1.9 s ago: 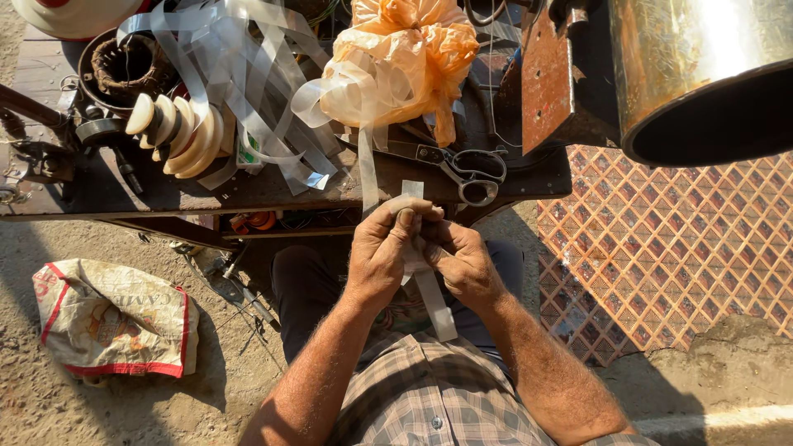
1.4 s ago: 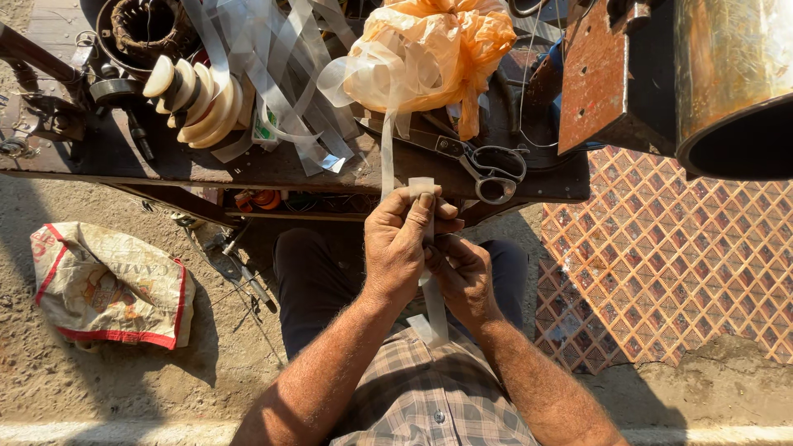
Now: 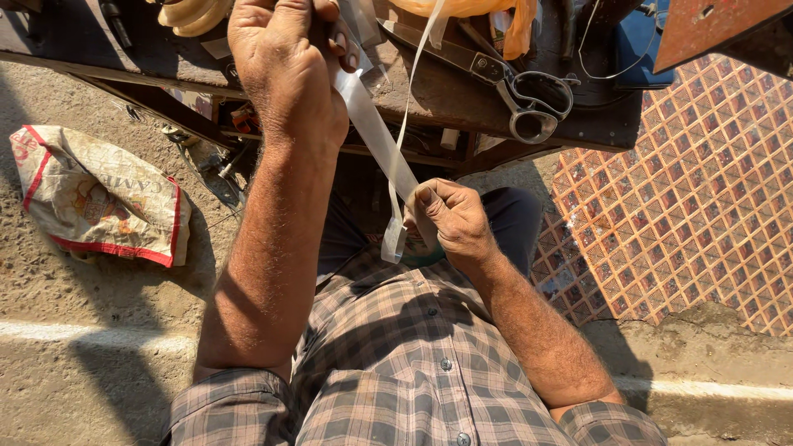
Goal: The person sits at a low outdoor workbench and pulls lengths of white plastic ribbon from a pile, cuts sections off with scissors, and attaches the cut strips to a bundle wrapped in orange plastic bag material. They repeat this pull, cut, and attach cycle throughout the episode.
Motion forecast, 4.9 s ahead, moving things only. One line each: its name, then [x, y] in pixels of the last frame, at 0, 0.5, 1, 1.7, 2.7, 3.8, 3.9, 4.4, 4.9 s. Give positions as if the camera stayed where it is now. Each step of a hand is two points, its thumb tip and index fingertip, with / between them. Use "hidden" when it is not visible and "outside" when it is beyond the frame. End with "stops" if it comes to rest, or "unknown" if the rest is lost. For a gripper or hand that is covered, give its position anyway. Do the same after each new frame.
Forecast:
large metal scissors: [488, 68] [488, 68] [488, 68] [488, 68] [488, 68] [488, 68] [488, 68] [486, 72] [503, 201]
long white plastic ribbon: [399, 149] [414, 147] [402, 115] [414, 132] [368, 142] [371, 150] [366, 152] [374, 123] [386, 87]
short white plastic strip: [378, 136] [342, 143] [359, 169] [305, 149] hidden hidden hidden hidden hidden
left hand: outside outside/[227, 6] [276, 21]/[312, 30] [143, 4]/[171, 36] [138, 157]/[154, 154] [373, 233]/[380, 237] [370, 229]/[376, 234] [375, 198]/[379, 205] [397, 171]/[397, 175]
right hand: [423, 193]/[410, 211] [402, 208]/[398, 206] [380, 195]/[364, 166] [376, 206]/[359, 197] [360, 227]/[359, 229] [490, 130]/[490, 111] [530, 100]/[535, 95] [527, 131]/[537, 107] [500, 248]/[503, 246]

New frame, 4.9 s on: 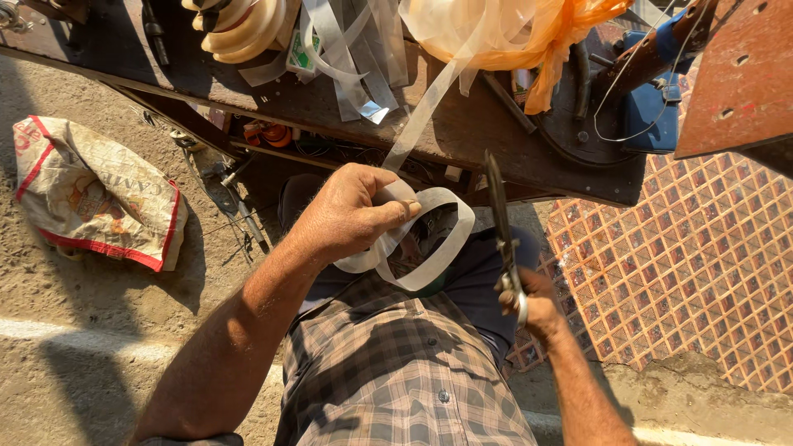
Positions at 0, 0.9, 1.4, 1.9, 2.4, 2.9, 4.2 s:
large metal scissors: [506, 242] [486, 273] [550, 223] [558, 162] [562, 185] [543, 143] [523, 135]
long white plastic ribbon: [411, 130] [428, 112] [441, 107] [431, 120] [431, 120] [431, 120] [493, 176]
cut white ribbon strip: hidden hidden [425, 265] [295, 99] outside outside outside
left hand: [413, 210]/[411, 213] [457, 211]/[454, 211] [429, 199]/[425, 194] outside outside outside [427, 228]/[433, 244]
right hand: [499, 288]/[502, 285] [485, 332]/[482, 319] [530, 271]/[551, 282] [546, 205]/[574, 207] [573, 230]/[587, 217] [570, 186]/[577, 165] [446, 215]/[440, 216]

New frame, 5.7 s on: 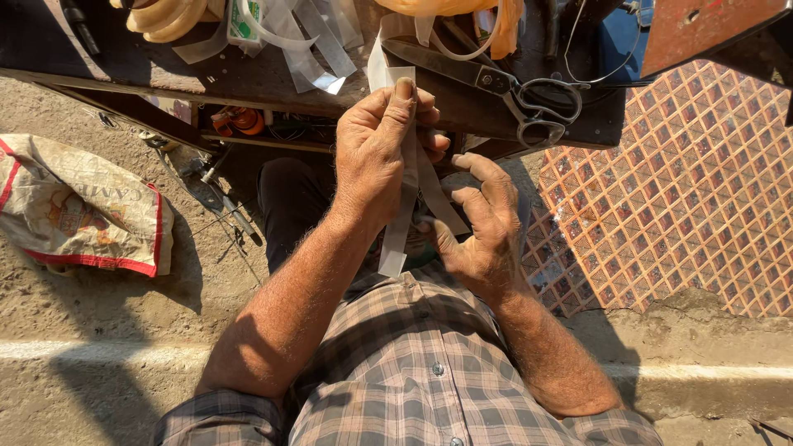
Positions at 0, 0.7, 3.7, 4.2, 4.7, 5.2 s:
long white plastic ribbon: [387, 72] [410, 173] [390, 195] [397, 184] [427, 161] [434, 168]
short white plastic strip: [436, 198] [422, 185] [389, 204] [396, 189] [405, 213] [413, 164]
left hand: [402, 89]/[427, 106] [397, 48]/[422, 68] unknown
right hand: [422, 218]/[446, 195] [435, 240]/[437, 205] [392, 261]/[393, 259] [398, 256]/[402, 258] [407, 268]/[412, 268] [411, 269]/[414, 265]

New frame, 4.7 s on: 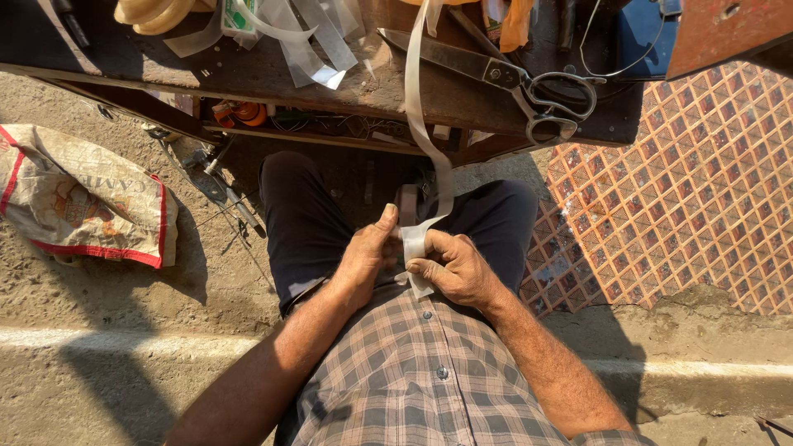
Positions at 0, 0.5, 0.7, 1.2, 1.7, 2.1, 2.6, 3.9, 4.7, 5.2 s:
large metal scissors: [501, 73] [501, 73] [501, 73] [501, 73] [501, 73] [501, 73] [501, 73] [449, 214] [466, 181] [535, 111]
long white plastic ribbon: [431, 155] [438, 162] [428, 153] [427, 141] [391, 59] [416, 76] [426, 79] [437, 94] [410, 61] [410, 61]
short white plastic strip: [408, 208] [416, 158] [387, 122] [367, 142] [415, 211] [415, 215] [347, 238] hidden [313, 224] [237, 96]
cut white ribbon strip: hidden hidden hidden hidden hidden hidden hidden hidden [299, 237] [290, 117]
left hand: [387, 209]/[410, 236] [402, 225]/[430, 245] [383, 214]/[442, 227] [405, 201]/[425, 216] [399, 107]/[421, 124] [405, 102]/[429, 121] [396, 124]/[404, 144] [386, 147]/[391, 169] [353, 114]/[365, 140] unknown
right hand: [409, 265]/[415, 264] [413, 265]/[416, 261] [414, 262]/[415, 258] [416, 264]/[418, 262] [423, 264]/[436, 267] [419, 262]/[430, 268] [491, 187]/[498, 182] [466, 282]/[473, 265] [462, 232]/[479, 238] [522, 167]/[559, 167]

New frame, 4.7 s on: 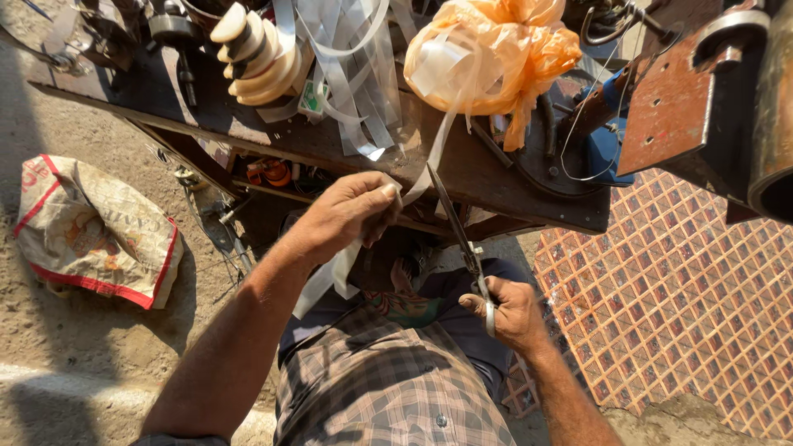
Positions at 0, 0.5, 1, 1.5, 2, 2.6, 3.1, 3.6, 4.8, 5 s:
large metal scissors: [471, 254] [530, 204] [505, 169] stops
long white plastic ribbon: [436, 151] [436, 151] [436, 151] [434, 141] [429, 221] [459, 212] [441, 220] [452, 224] [438, 187] [438, 185]
short white plastic strip: [343, 270] [317, 162] outside hidden hidden hidden hidden hidden hidden hidden
cut white ribbon strip: [320, 285] [341, 183] [373, 28] [373, 28] [373, 28] hidden hidden hidden hidden hidden
right hand: [465, 298]/[478, 307] [518, 248]/[549, 253] [537, 214]/[534, 196] [457, 239]/[459, 227] [454, 231]/[447, 217] [445, 258]/[439, 254] [492, 258]/[445, 245] [469, 259]/[446, 263] [450, 276]/[447, 265] [449, 272]/[446, 268]

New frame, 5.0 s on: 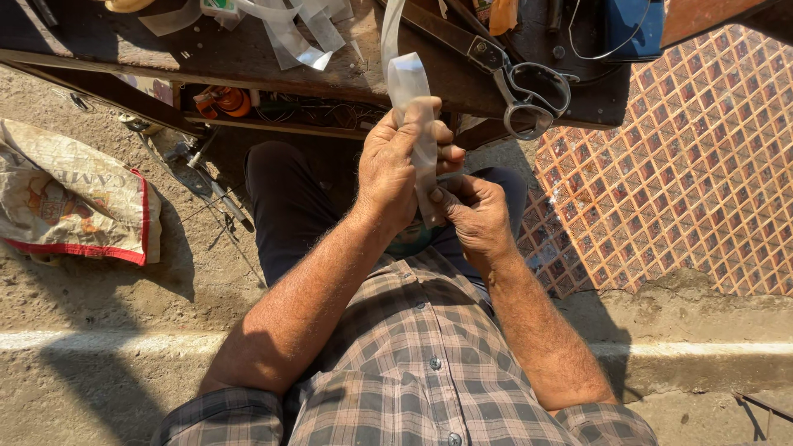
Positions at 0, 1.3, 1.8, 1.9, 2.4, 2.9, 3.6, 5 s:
large metal scissors: [486, 53] [486, 53] [486, 53] [486, 53] [486, 53] [486, 53] hidden [501, 169]
long white plastic ribbon: [409, 87] [399, 87] [397, 89] [393, 87] [412, 174] [409, 183] [390, 86] [398, 100]
left hand: [417, 108]/[434, 105] [408, 120]/[429, 116] [415, 117]/[424, 123] [406, 105]/[419, 115] [376, 52]/[402, 69] [373, 57]/[397, 79] [359, 194]/[364, 225] [359, 159]/[364, 190]
right hand: [435, 191]/[431, 187] [427, 199]/[423, 199] [425, 215]/[422, 220] [426, 221]/[423, 225] [435, 249]/[437, 250] [435, 254]/[435, 249] outside [499, 209]/[503, 217]

